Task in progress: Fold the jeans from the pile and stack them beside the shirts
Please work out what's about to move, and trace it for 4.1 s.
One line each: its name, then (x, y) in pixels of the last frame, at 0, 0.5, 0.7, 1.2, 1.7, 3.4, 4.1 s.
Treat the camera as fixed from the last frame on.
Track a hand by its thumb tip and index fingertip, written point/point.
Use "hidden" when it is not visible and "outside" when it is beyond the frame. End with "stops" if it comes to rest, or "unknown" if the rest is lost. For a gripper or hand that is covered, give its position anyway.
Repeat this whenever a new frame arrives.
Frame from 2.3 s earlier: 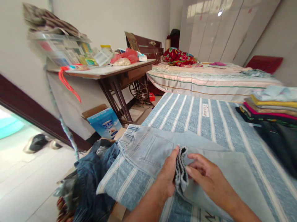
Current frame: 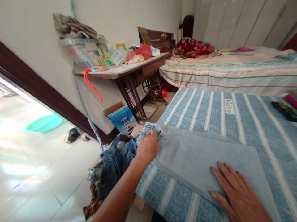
light blue jeans: (202, 163) (203, 164) (204, 165) (203, 165) (200, 163) (203, 163) (196, 159)
left hand: (157, 141)/(156, 134) (165, 148)/(162, 137) (161, 147)/(161, 137) (149, 137)/(148, 135) (151, 140)/(148, 132) (151, 135)/(149, 126) (150, 149)/(146, 146)
right hand: (212, 194)/(212, 171) (214, 196)/(213, 173) (214, 196)/(213, 173) (165, 172)/(164, 152) (152, 166)/(152, 145) (154, 162)/(154, 143) (230, 144)/(229, 144)

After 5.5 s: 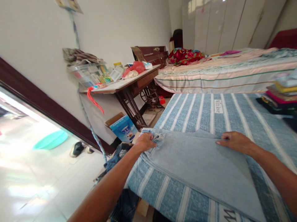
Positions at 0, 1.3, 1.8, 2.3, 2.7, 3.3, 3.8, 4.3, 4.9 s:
light blue jeans: (193, 162) (197, 161) (188, 155) (187, 155) (186, 155) (186, 151) (180, 148) (177, 148) (183, 150)
left hand: (155, 146)/(151, 142) (158, 140)/(157, 139) (160, 137)/(158, 136) (162, 137)/(158, 135) (162, 138)/(159, 136) (163, 138)/(161, 131) (197, 150)/(195, 139) (198, 150)/(195, 139) (240, 202)/(244, 202)
right hand: (217, 141)/(225, 144) (223, 139)/(228, 140) (234, 197)/(219, 174) (249, 203)/(233, 183) (258, 210)/(240, 187) (256, 205)/(239, 184) (254, 195)/(238, 180) (251, 191)/(238, 182) (251, 186)/(247, 186)

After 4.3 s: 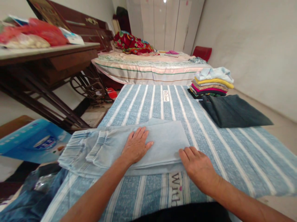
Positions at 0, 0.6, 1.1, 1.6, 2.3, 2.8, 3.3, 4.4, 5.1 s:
light blue jeans: (128, 148) (136, 148) (137, 149) (139, 149) (139, 148) (139, 149) (139, 148) (135, 151) (135, 151)
left hand: (151, 142)/(148, 132) (181, 172)/(184, 171) (197, 174)/(193, 163) (189, 162)/(185, 166) (186, 161)/(182, 167) (183, 158)/(181, 169) (184, 161)/(183, 168) (173, 143)/(169, 132) (173, 143)/(169, 132)
right hand: (187, 159)/(180, 156) (187, 155)/(185, 156) (183, 149)/(180, 149) (178, 123)/(177, 122) (176, 127)/(179, 126) (178, 129)/(180, 126) (180, 127)/(181, 126) (178, 129)/(179, 127) (177, 128)/(180, 127)

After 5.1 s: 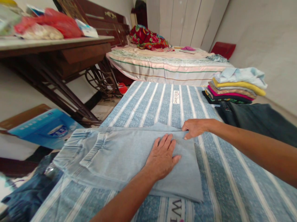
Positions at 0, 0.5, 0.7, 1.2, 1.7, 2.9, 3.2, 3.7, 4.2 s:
left hand: (180, 156)/(175, 142) (179, 156)/(175, 142) (179, 156)/(176, 142) (178, 155)/(174, 138) (174, 154)/(174, 138) (172, 142)/(177, 140) (175, 144)/(176, 144) (178, 146)/(178, 141) (178, 146)/(176, 147)
right hand: (186, 139)/(189, 137) (186, 138)/(190, 135) (184, 135)/(191, 135) (187, 140)/(186, 143) (183, 147)/(185, 148) (181, 142)/(184, 143) (181, 142)/(184, 142) (182, 145)/(181, 139) (182, 145)/(182, 140)

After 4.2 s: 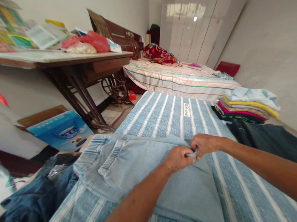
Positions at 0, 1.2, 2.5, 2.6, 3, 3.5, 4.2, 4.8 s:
light blue jeans: (151, 171) (149, 170) (142, 161) (143, 162) stops
left hand: (194, 160)/(192, 162) (190, 156)/(194, 146) (196, 160)/(200, 156) (196, 160)/(200, 156) (196, 162)/(199, 157) (197, 166)/(199, 159) stops
right hand: (199, 160)/(198, 155) (198, 149)/(208, 151) (207, 149)/(207, 144) (211, 155)/(210, 150) outside/(221, 207) (223, 217)/(214, 195) (225, 211)/(213, 192) (220, 210)/(210, 190)

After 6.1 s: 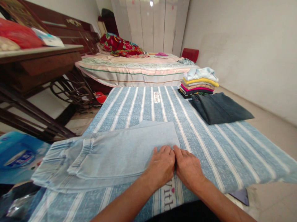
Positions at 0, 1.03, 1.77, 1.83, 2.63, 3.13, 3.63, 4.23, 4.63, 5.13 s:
left hand: (173, 161)/(175, 155) (170, 159)/(174, 154) (176, 165)/(174, 155) (174, 164)/(174, 154) (175, 151)/(174, 144) (181, 152)/(175, 139) (166, 144)/(168, 137) (151, 149)/(145, 136) (132, 147)/(125, 137) (124, 151)/(114, 141)
right hand: (179, 157)/(174, 149) (180, 160)/(175, 148) (186, 168)/(176, 155) (187, 168)/(176, 154) (185, 174)/(176, 161) (187, 178)/(179, 165) (163, 151)/(162, 136) (156, 156)/(162, 140) stops

